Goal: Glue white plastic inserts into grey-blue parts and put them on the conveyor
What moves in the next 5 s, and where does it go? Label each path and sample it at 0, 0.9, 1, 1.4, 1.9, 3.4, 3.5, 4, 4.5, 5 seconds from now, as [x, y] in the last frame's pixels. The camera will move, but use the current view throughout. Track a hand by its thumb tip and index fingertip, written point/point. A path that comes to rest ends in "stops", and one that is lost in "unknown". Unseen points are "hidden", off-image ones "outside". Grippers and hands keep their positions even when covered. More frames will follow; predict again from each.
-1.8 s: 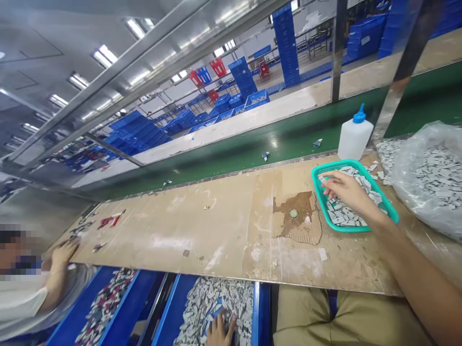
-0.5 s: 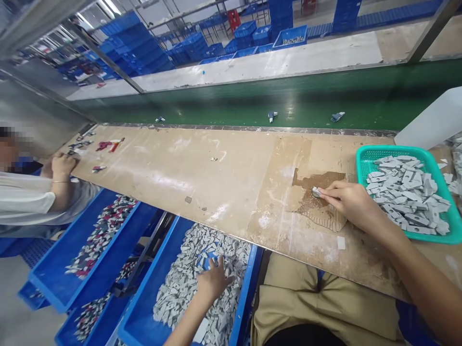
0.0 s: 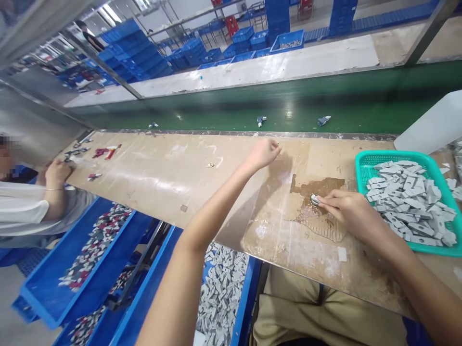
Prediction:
grey-blue plastic part: [324, 120] [296, 135] [292, 144] [312, 186] [316, 197] [309, 197] [301, 188] [283, 152] [265, 136] [252, 122]
grey-blue plastic part: hidden hidden hidden hidden hidden [423, 114] [423, 114] [423, 114] [423, 114] [403, 103]
white plastic insert: [315, 199] [317, 195] [318, 194] [333, 182] [321, 193] hidden hidden hidden hidden hidden
white plastic insert: hidden hidden hidden hidden hidden hidden hidden hidden [365, 179] [396, 165]
left hand: [282, 149]/[277, 155] [296, 135]/[293, 126] [291, 144]/[290, 137] [323, 198]/[317, 183] [326, 209]/[317, 188] [325, 199]/[317, 186] [317, 183]/[313, 177] [302, 145]/[302, 144] [295, 123]/[287, 113] [359, 128]/[354, 119]
right hand: [319, 202]/[316, 208] [324, 199]/[313, 198] [325, 198]/[314, 197] [342, 190]/[333, 182] [336, 197]/[323, 191] [332, 198]/[316, 193] [352, 186]/[336, 175] [368, 196]/[363, 189] [369, 187]/[361, 189] [397, 167]/[389, 166]

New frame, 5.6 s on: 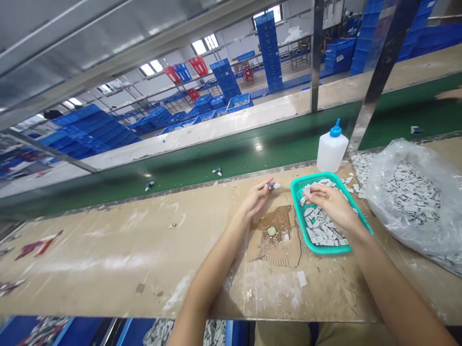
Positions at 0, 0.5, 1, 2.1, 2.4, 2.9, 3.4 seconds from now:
grey-blue plastic part: [272, 186] [208, 228] [199, 232] [250, 232] [247, 231] [250, 226] [263, 199]
white plastic insert: [307, 191] [266, 227] [265, 233] [268, 216] [269, 218] [268, 217] hidden
left hand: [272, 187]/[273, 179] [246, 203]/[248, 192] [240, 200]/[242, 192] [276, 232]/[271, 222] [274, 230]/[268, 221] [274, 226]/[270, 218] [269, 193]/[270, 193]
right hand: [303, 193]/[306, 190] [269, 231]/[267, 227] [268, 235]/[267, 233] [275, 219]/[268, 213] [277, 219]/[266, 216] [278, 221]/[265, 219] [310, 192]/[305, 181]

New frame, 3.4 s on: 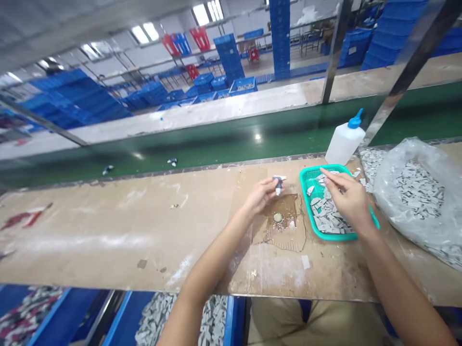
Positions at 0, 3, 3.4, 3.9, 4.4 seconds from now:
grey-blue plastic part: [279, 183] [149, 184] stops
grey-blue plastic part: hidden [309, 150] [309, 150] [291, 150] [279, 150]
white plastic insert: hidden [356, 165] [379, 169] [366, 166] [355, 168]
handful of white plastic inserts: hidden outside [342, 185] hidden hidden
left hand: [279, 180]/[280, 179] [166, 318]/[170, 335] [367, 186]/[354, 187] [297, 152]/[293, 149] [271, 150]/[273, 151]
right hand: [324, 181]/[318, 170] [356, 168]/[351, 161] [383, 167]/[373, 164] [363, 168]/[359, 164] [351, 170]/[352, 164]

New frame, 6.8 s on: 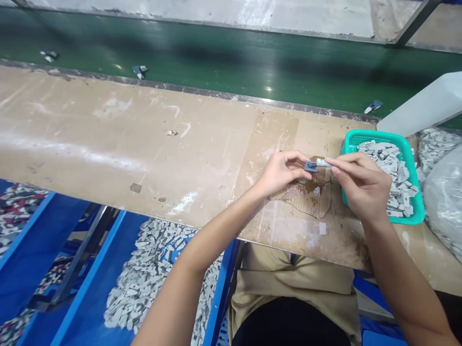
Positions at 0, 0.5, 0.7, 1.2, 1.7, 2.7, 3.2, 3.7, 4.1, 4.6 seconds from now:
grey-blue plastic part: [311, 166] [314, 170] [311, 169] [290, 161] [260, 138] [254, 84] stops
grey-blue plastic part: [373, 107] [373, 107] [373, 107] [373, 107] [373, 107] [340, 95] [366, 116] [310, 131] [284, 133] [285, 134]
white plastic insert: [321, 162] [315, 165] [312, 165] hidden hidden hidden hidden hidden hidden hidden
white plastic insert: hidden hidden hidden hidden [372, 150] [365, 152] [356, 162] [317, 177] [306, 176] [301, 178]
left hand: [316, 178]/[311, 168] [318, 181]/[315, 170] [316, 177]/[315, 168] [313, 164]/[310, 149] [282, 136]/[281, 129] [324, 97]/[323, 96] [318, 121]/[320, 117] [304, 132]/[301, 133] [284, 129]/[290, 130] [287, 128]/[291, 130]
right hand: [335, 166]/[326, 159] [329, 171]/[316, 164] [326, 173]/[311, 168] [339, 168]/[327, 150] [381, 160]/[368, 148] [371, 161]/[360, 155] [352, 168]/[351, 162] [323, 177]/[312, 176] [308, 177]/[305, 174] [304, 179]/[301, 182]

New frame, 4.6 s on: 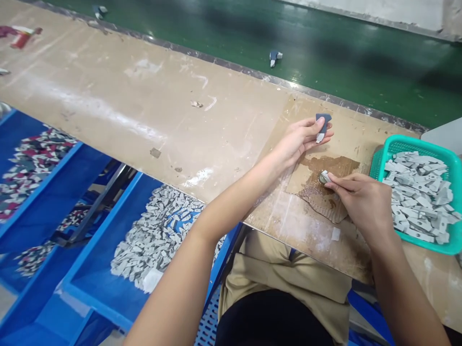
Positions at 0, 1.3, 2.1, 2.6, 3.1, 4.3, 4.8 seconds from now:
grey-blue plastic part: [323, 124] [381, 164] [419, 163] hidden [455, 128] hidden hidden
white plastic insert: [326, 177] [359, 164] [348, 163] hidden hidden hidden hidden
white plastic insert: hidden hidden hidden hidden hidden [434, 168] outside
left hand: [324, 119]/[328, 122] [348, 179]/[351, 172] [340, 176]/[348, 171] [355, 157]/[350, 144] [323, 128]/[319, 119] unknown
right hand: [330, 178]/[324, 181] [372, 169]/[366, 161] [371, 182]/[351, 165] [428, 176]/[411, 152] [388, 193]/[369, 184] [441, 170]/[424, 160] outside/[445, 156]

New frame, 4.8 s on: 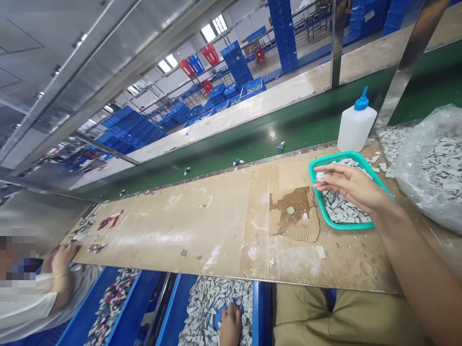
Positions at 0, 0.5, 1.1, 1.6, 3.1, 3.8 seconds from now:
grey-blue plastic part: [281, 146] [281, 146] [281, 146] [260, 152] [226, 205] [223, 218]
white plastic insert: [320, 177] [345, 156] [378, 141] [358, 151] [285, 211] [287, 194]
handful of white plastic inserts: [231, 309] [194, 319] [343, 177] hidden hidden hidden
left hand: [244, 309]/[245, 311] [213, 287]/[207, 309] [366, 184]/[350, 172] [262, 150]/[260, 149] [257, 184]/[259, 175] [284, 204]/[279, 198]
right hand: [320, 176]/[314, 171] [346, 160]/[339, 157] [375, 143]/[376, 145] [356, 150]/[352, 150] [285, 214]/[291, 219] [291, 196]/[286, 190]

